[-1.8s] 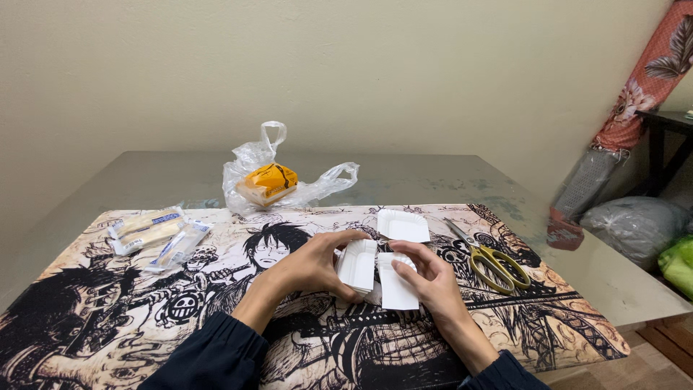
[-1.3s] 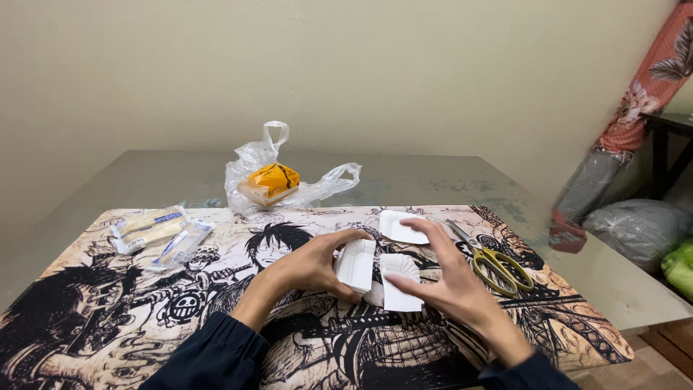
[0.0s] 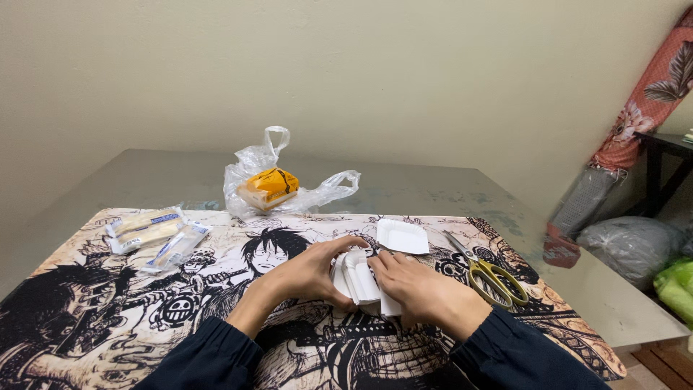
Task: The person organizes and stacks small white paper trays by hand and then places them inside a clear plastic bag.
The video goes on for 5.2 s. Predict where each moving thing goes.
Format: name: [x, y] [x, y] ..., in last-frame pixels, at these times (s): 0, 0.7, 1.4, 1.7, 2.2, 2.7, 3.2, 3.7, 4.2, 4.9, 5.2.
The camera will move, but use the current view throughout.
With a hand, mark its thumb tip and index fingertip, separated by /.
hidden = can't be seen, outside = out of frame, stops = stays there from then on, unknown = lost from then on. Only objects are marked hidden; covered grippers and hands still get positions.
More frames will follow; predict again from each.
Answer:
clear plastic bag: [277, 192] [277, 192] [277, 192] [277, 192] [277, 192] [277, 192] [277, 192] [277, 192] [277, 192] [325, 167] [320, 186]
orange snack packet: [269, 188] [269, 188] [269, 188] [269, 188] [269, 188] [269, 188] [274, 180] [266, 181] [177, 159] [167, 174] [167, 174]
left hand: [349, 312]/[368, 252] [355, 312]/[373, 245] [349, 322]/[372, 244] [339, 319]/[369, 245] [342, 318]/[365, 245] [351, 319]/[367, 240] [299, 192]/[289, 172] [253, 199]/[263, 207] [187, 172]/[169, 171] [302, 197]/[302, 184] [289, 203]/[287, 193]
right hand: [411, 326]/[372, 267] [416, 323]/[375, 256] [399, 321]/[375, 261] [413, 321]/[379, 261] [410, 323]/[376, 257] [394, 329]/[374, 246] [393, 311]/[399, 236] [399, 273]/[407, 248] [387, 279]/[393, 260] [414, 251]/[410, 240] [382, 194]/[419, 167]

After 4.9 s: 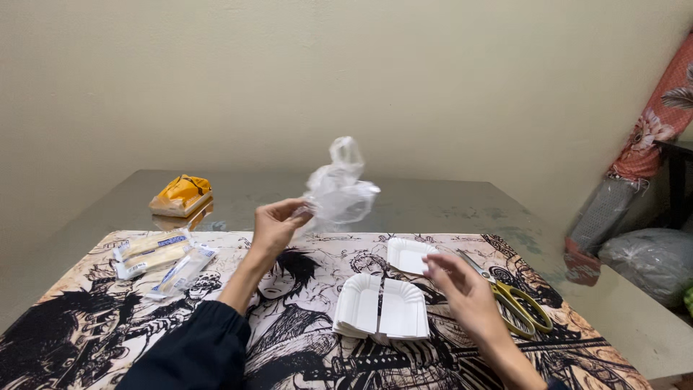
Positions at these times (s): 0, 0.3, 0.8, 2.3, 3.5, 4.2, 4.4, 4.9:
stack of white paper tray halves: [357, 305] [357, 305] [357, 305] [357, 305] hidden hidden hidden [360, 291]
stack of white paper tray halves: [404, 310] [404, 310] [404, 310] [390, 234] [335, 206] [325, 217] [321, 222] [326, 225]
clear plastic bag: [338, 195] [330, 218] [308, 231] [317, 217] [99, 66] [104, 91] [123, 108] [192, 154]
left hand: [313, 218]/[313, 204] [300, 225]/[298, 214] [282, 223]/[298, 226] [318, 211]/[324, 211] [230, 159]/[247, 154] [246, 170]/[256, 164] [254, 175]/[262, 169] [257, 179]/[263, 171]
right hand: [432, 274]/[426, 262] [397, 216]/[434, 186] [368, 227]/[368, 215] [381, 252]/[384, 228] [327, 231]/[329, 191] [341, 221]/[345, 217] [340, 261]/[359, 260] [367, 308]/[362, 284]

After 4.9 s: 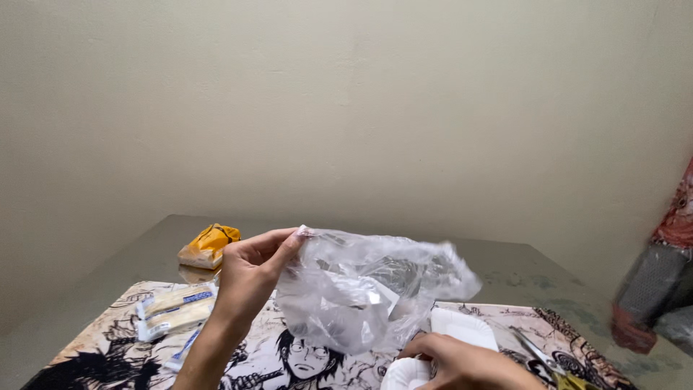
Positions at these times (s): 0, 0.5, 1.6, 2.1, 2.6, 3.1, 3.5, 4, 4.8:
stack of white paper tray halves: [405, 375] [428, 351] [331, 307] [318, 322] [338, 326] [344, 327] [342, 325] hidden hidden
stack of white paper tray halves: [374, 295] [371, 291] hidden [361, 302] [381, 309] [382, 303] [382, 305] [377, 302] [385, 301]
whole white paper tray: [463, 328] [463, 328] hidden hidden [457, 339] [460, 336] [460, 338] [453, 342] [457, 353]
clear plastic bag: [363, 288] [349, 279] [293, 282] [341, 318] [393, 341] [393, 329] [393, 323] [396, 323] [390, 323]
left hand: [303, 240]/[308, 231] [303, 238]/[311, 234] [294, 238]/[300, 226] [294, 244]/[298, 238] [298, 249]/[312, 253] [266, 246]/[311, 247] [300, 265]/[315, 270] [314, 278]/[331, 290] [332, 303]/[332, 304]
right hand: outside/[403, 363] [438, 370]/[420, 340] [337, 290]/[311, 252] [383, 293]/[380, 286] [445, 334]/[464, 325] [449, 341]/[466, 324] [455, 338]/[466, 322] [450, 344]/[459, 324] [450, 346]/[459, 325]

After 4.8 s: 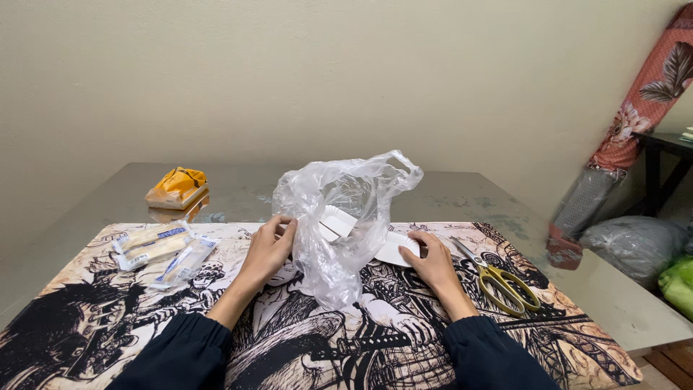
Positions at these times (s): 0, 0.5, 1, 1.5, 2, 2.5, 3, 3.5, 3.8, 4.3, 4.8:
clear plastic bag: [336, 222] [353, 219] stops
left hand: [297, 226]/[298, 228] [266, 225]/[277, 214] [265, 229]/[275, 209] [314, 190]/[326, 160] [406, 189]/[417, 182] [436, 201]/[439, 203] [400, 200]/[419, 189] [368, 248]/[379, 249] [372, 257]/[382, 259] [385, 255]/[374, 262] [418, 294]/[432, 235]
right hand: [400, 253]/[408, 237] [418, 238]/[415, 232] [422, 237]/[417, 232] [369, 253]/[377, 182] [432, 234]/[394, 175] [440, 252]/[407, 209] [453, 195]/[461, 185] [403, 261]/[405, 262] [404, 261]/[401, 261] [396, 253]/[388, 246] [434, 181]/[398, 186]

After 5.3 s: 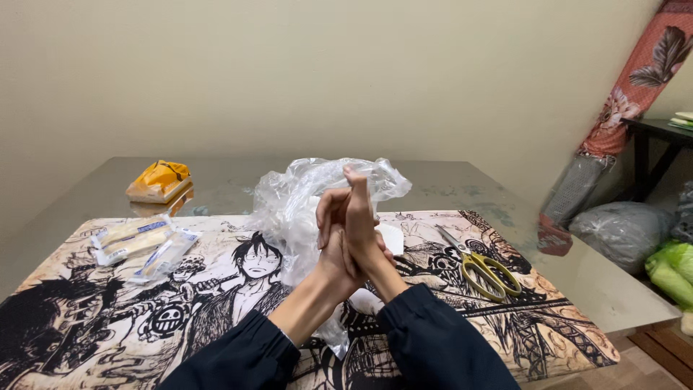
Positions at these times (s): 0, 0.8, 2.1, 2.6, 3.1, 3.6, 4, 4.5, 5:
left hand: [356, 229]/[386, 218] [372, 216]/[379, 227] [378, 257]/[379, 228] [363, 246]/[366, 219] [356, 229]/[354, 204] [352, 220]/[356, 194] [370, 249]/[362, 243] [356, 240]/[368, 226] [364, 246]/[364, 252]
right hand: [352, 170]/[319, 225] [411, 211]/[393, 205] [338, 251]/[332, 236] [325, 244]/[326, 235] [333, 248]/[324, 248] [319, 252]/[307, 245] [331, 235]/[323, 222] [329, 234]/[337, 253] [333, 233]/[347, 258]

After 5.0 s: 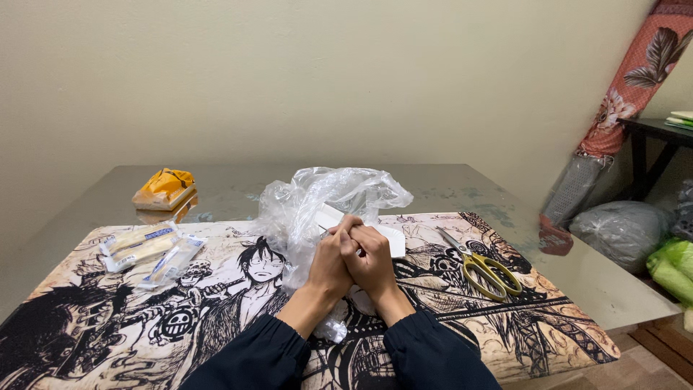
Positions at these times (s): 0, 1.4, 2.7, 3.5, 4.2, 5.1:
left hand: [367, 247]/[367, 254] [365, 246]/[368, 240] [362, 245]/[364, 239] [363, 250]/[362, 249] [364, 248]/[364, 245] [362, 249]/[365, 239]

